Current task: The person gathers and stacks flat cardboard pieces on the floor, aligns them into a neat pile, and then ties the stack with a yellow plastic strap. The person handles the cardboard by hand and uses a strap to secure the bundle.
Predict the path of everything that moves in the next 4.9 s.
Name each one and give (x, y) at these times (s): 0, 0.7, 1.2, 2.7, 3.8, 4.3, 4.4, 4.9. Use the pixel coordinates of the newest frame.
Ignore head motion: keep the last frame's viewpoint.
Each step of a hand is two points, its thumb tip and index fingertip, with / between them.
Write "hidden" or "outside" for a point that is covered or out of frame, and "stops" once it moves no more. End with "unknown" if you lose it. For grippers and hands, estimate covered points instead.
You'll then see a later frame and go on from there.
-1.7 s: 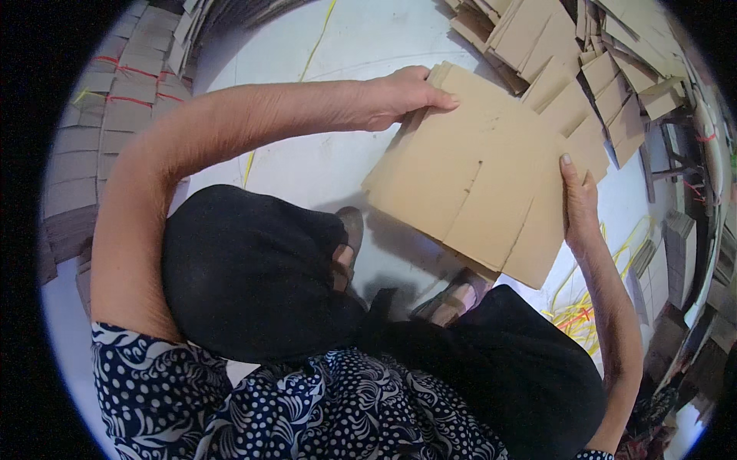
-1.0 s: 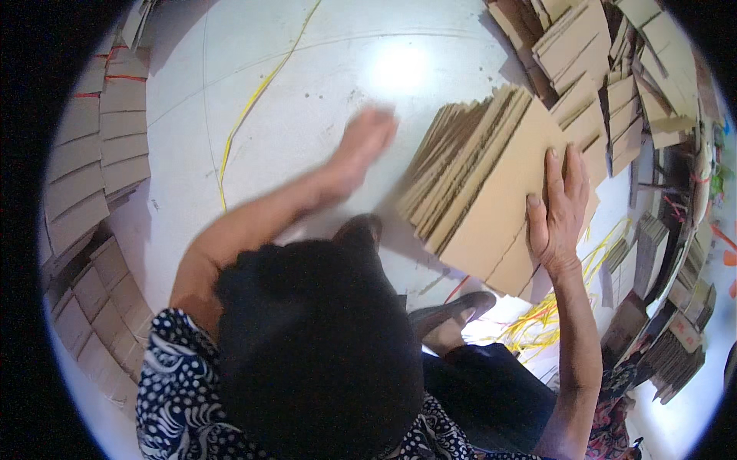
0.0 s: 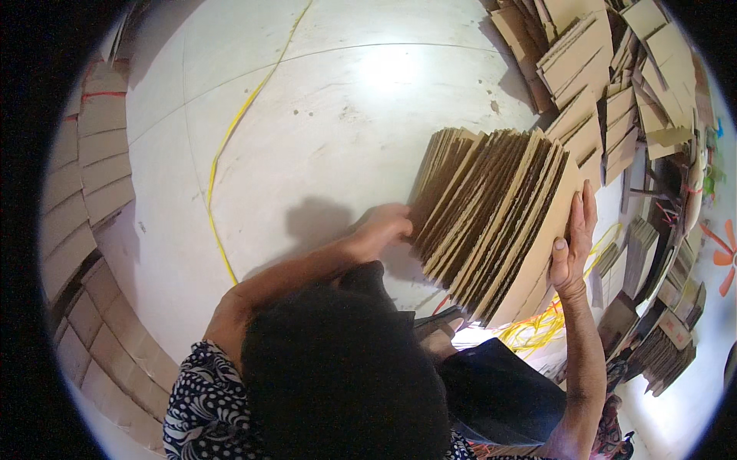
stack of flat brown cardboard pieces: (497, 219) (455, 212) (448, 222) (489, 182) (490, 184) (521, 196) (520, 183) (514, 164)
left hand: (410, 225)/(413, 220) (334, 224)/(361, 206) (351, 223)/(351, 170) (423, 231)/(418, 224) (553, 64)/(550, 73) (556, 58)/(555, 84) (548, 28)/(551, 63) (505, 23)/(511, 46)
right hand: (556, 238)/(575, 190) (548, 164)/(542, 130) (587, 207)/(561, 180) (556, 138)/(550, 127) (561, 153)/(561, 128) (612, 241)/(590, 194) (618, 221)/(595, 176) (619, 177)/(584, 137)

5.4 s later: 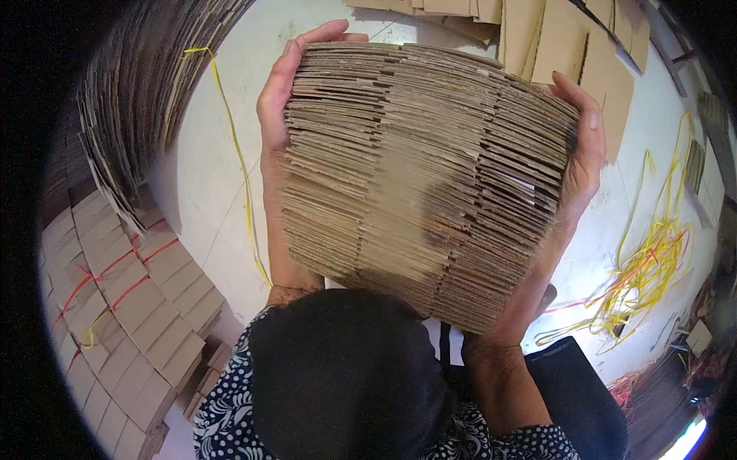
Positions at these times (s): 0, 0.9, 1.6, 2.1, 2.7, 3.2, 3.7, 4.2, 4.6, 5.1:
stack of flat brown cardboard pieces: (420, 182) (400, 203) (418, 178) (416, 178) (400, 198) (403, 191) (383, 235) (386, 243) (390, 230) (388, 239)
left hand: (288, 45)/(346, 25) (430, 181)/(417, 88) (332, 271)/(332, 220) (361, 253)/(389, 213) (371, 275)/(389, 247) (342, 297)/(309, 280) (348, 306)/(348, 313) (347, 319)/(343, 319) (349, 312)/(347, 313) (344, 316)/(344, 317)
right hand: (597, 114)/(556, 82) (455, 87)/(466, 63) (472, 67)/(480, 75) (472, 63)/(474, 65) (462, 76)/(477, 85) (459, 77)/(478, 75) (454, 76)/(475, 66) (461, 76)/(477, 65) (472, 50)/(487, 32) (467, 42)/(488, 25)

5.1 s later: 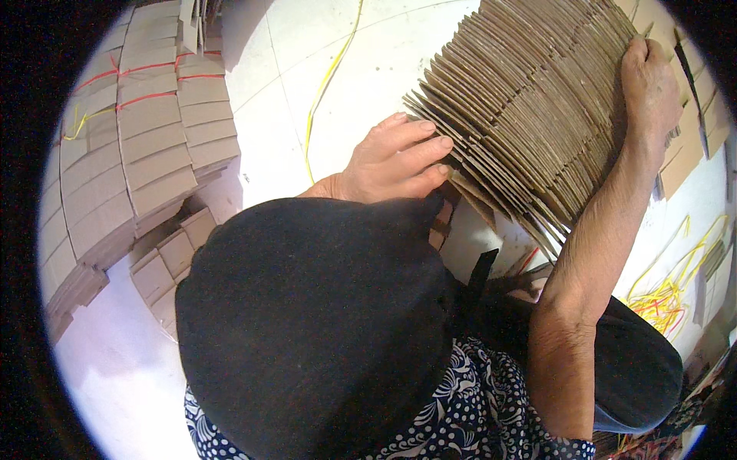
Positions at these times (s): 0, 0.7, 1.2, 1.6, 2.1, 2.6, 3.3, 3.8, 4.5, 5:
stack of flat brown cardboard pieces: (527, 115) (532, 107) (537, 98) (539, 99) (538, 96) (539, 97) (542, 98) (539, 99) (545, 96) (547, 93)
left hand: (428, 175)/(436, 170) (444, 175)/(444, 164) (434, 172)/(445, 152) (442, 166)/(434, 151) (443, 152)/(433, 145) (442, 149)/(428, 145) (450, 142)/(446, 135) (449, 139)/(440, 134) (460, 124)/(451, 119) (474, 116)/(466, 109)
right hand: (636, 37)/(643, 40) (641, 44)/(641, 49) (639, 43)/(640, 51) stops

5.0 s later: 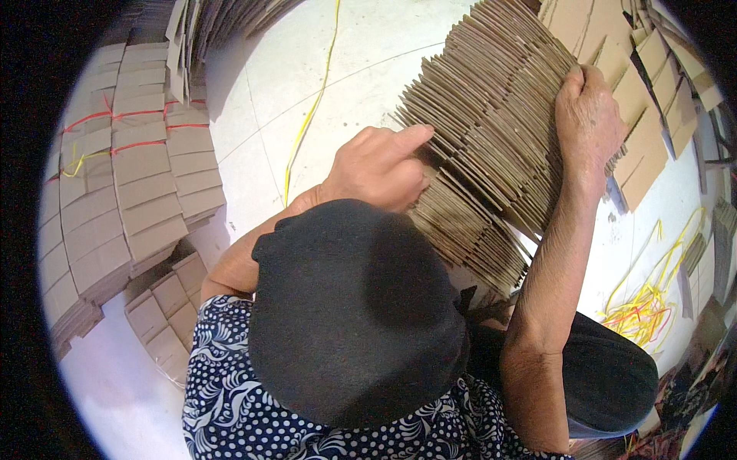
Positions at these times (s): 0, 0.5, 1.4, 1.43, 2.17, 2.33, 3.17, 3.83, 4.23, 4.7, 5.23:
left hand: (419, 174)/(409, 172) (424, 176)/(413, 172) (429, 176)/(424, 167) (429, 176)/(424, 167) (430, 178)/(430, 165) (431, 178)/(430, 163) (435, 178)/(432, 163) (437, 178)/(426, 164) (439, 173)/(432, 157) (442, 170)/(433, 157) (452, 172)/(443, 151)

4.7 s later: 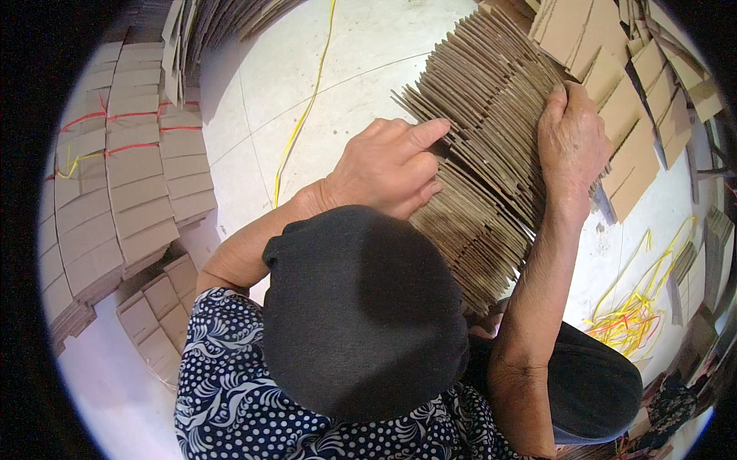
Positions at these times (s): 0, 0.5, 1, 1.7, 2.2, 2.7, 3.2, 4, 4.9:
left hand: (426, 184)/(416, 172) (435, 187)/(426, 166) (434, 185)/(424, 165) (437, 181)/(431, 160) (443, 175)/(434, 155) (454, 165)/(438, 147) (456, 158)/(445, 140) (463, 151)/(448, 130) (466, 146)/(453, 126)

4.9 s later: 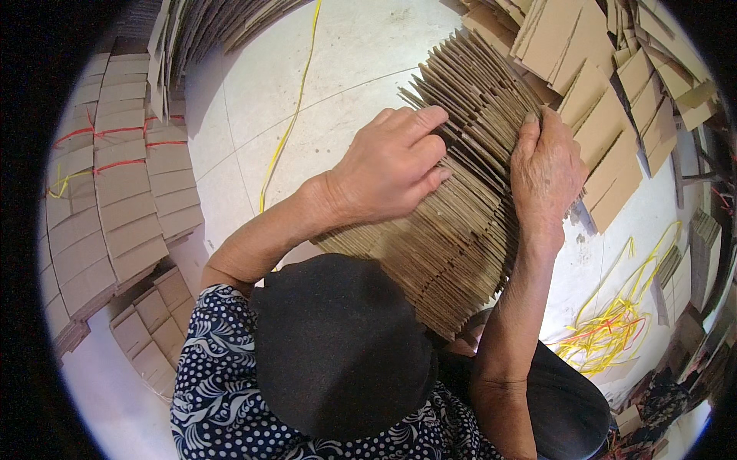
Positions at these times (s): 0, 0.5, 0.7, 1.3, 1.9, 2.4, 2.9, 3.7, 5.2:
stack of flat brown cardboard pieces: (443, 187) (445, 186) (446, 186) (447, 182) (447, 182) (447, 180) (449, 178) (448, 181) (450, 171)
left hand: (441, 175)/(427, 157) (445, 169)/(433, 150) (447, 166)/(434, 147) (447, 165)/(435, 145) (451, 159)/(438, 141) (459, 147)/(448, 126) (465, 142)/(454, 119) (465, 136)/(451, 113) (470, 114)/(464, 100)

